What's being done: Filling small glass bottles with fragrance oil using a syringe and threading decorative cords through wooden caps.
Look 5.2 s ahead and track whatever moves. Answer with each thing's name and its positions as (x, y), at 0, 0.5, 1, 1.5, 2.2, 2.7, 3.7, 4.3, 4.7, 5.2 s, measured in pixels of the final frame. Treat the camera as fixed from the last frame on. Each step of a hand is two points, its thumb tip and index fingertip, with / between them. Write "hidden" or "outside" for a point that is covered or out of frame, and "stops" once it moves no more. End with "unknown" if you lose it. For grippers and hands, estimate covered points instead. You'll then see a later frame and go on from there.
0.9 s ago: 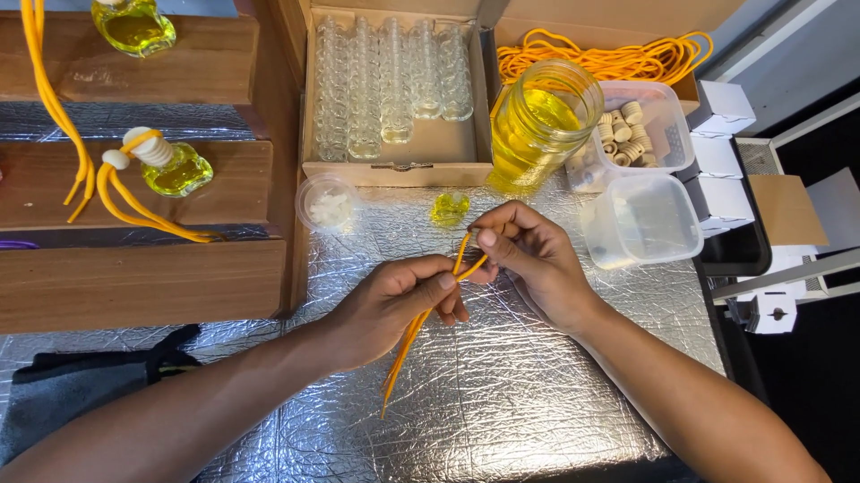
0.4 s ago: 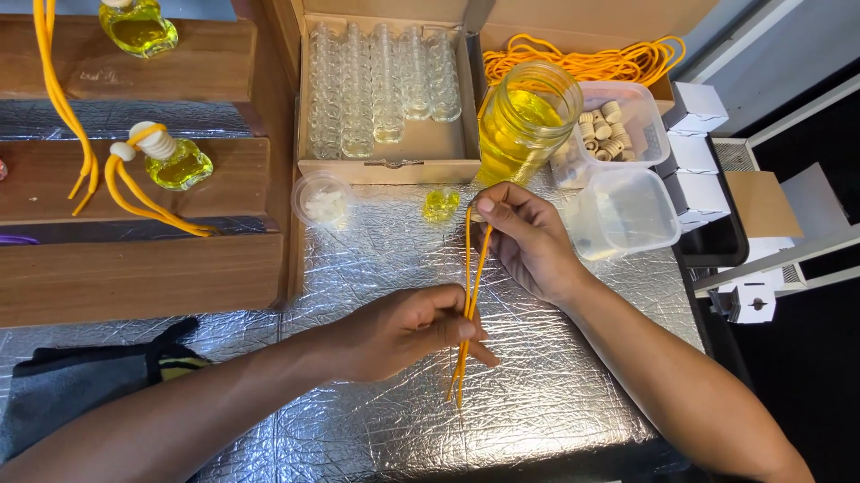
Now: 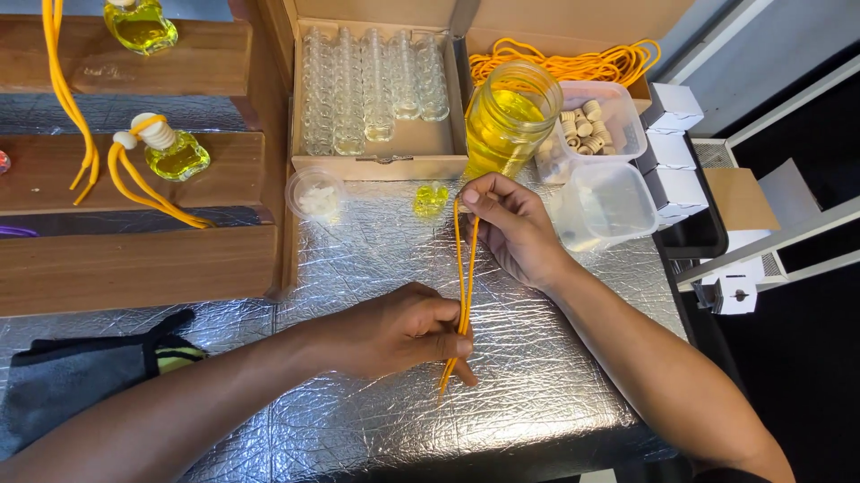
ribbed wooden cap: (465, 203) (462, 203) (460, 209) (437, 240) (436, 243) (437, 243) (439, 241) stops
left hand: (474, 348)/(466, 363) (463, 344)/(451, 362) (425, 252)/(419, 294) (420, 243)/(419, 226) (426, 247)/(426, 240) (424, 246)/(426, 239) stops
right hand: (465, 194)/(462, 196) (465, 197)/(462, 198) (462, 201)/(459, 200) (445, 241)/(431, 231) (443, 244)/(428, 225) (446, 245)/(430, 226) stops

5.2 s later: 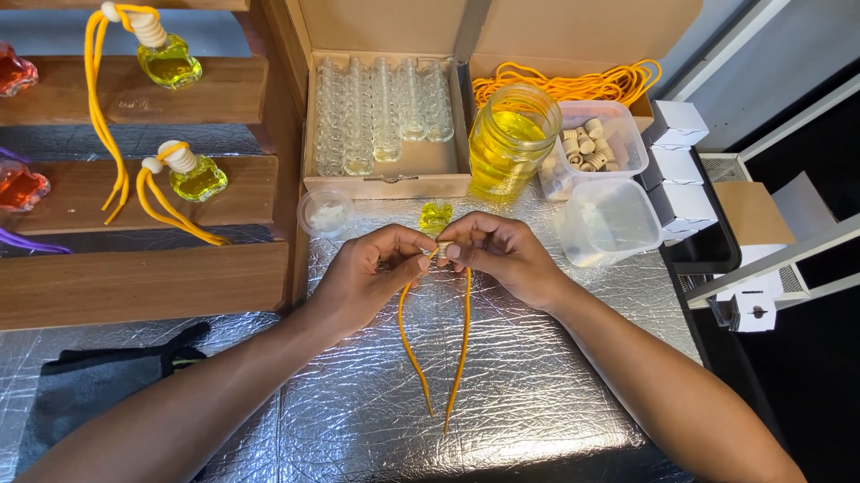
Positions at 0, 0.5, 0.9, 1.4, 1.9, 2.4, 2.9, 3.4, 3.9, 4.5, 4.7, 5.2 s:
orange cord: (466, 309) (460, 332) (442, 322) (464, 301) (466, 303) (466, 303) (466, 305) (469, 322) (471, 317) (473, 316) (467, 315) (464, 306)
ribbed wooden cap: (442, 251) (440, 276) (455, 242) (476, 212) (469, 215) (467, 216) (465, 218) (441, 261) (446, 257) (446, 256) (444, 257) (464, 223)
left hand: (423, 265)/(432, 250) (427, 260)/(474, 274) (452, 299)/(466, 324) (469, 354)/(474, 352) (466, 358)/(466, 356) (466, 358)/(465, 356) (467, 358)/(472, 358) (426, 267)/(435, 253) (428, 270)/(440, 256) (423, 270)/(438, 253) (419, 256)/(440, 260) (462, 341)/(479, 353)
right hand: (449, 256)/(439, 240) (446, 281)/(430, 262) (463, 243)/(448, 227) (482, 213)/(473, 202) (472, 215)/(466, 200) (472, 217)/(464, 203) (469, 217)/(462, 204) (440, 268)/(430, 249) (448, 261)/(440, 243) (450, 260)/(441, 240) (448, 259)/(437, 240) (470, 223)/(458, 211)

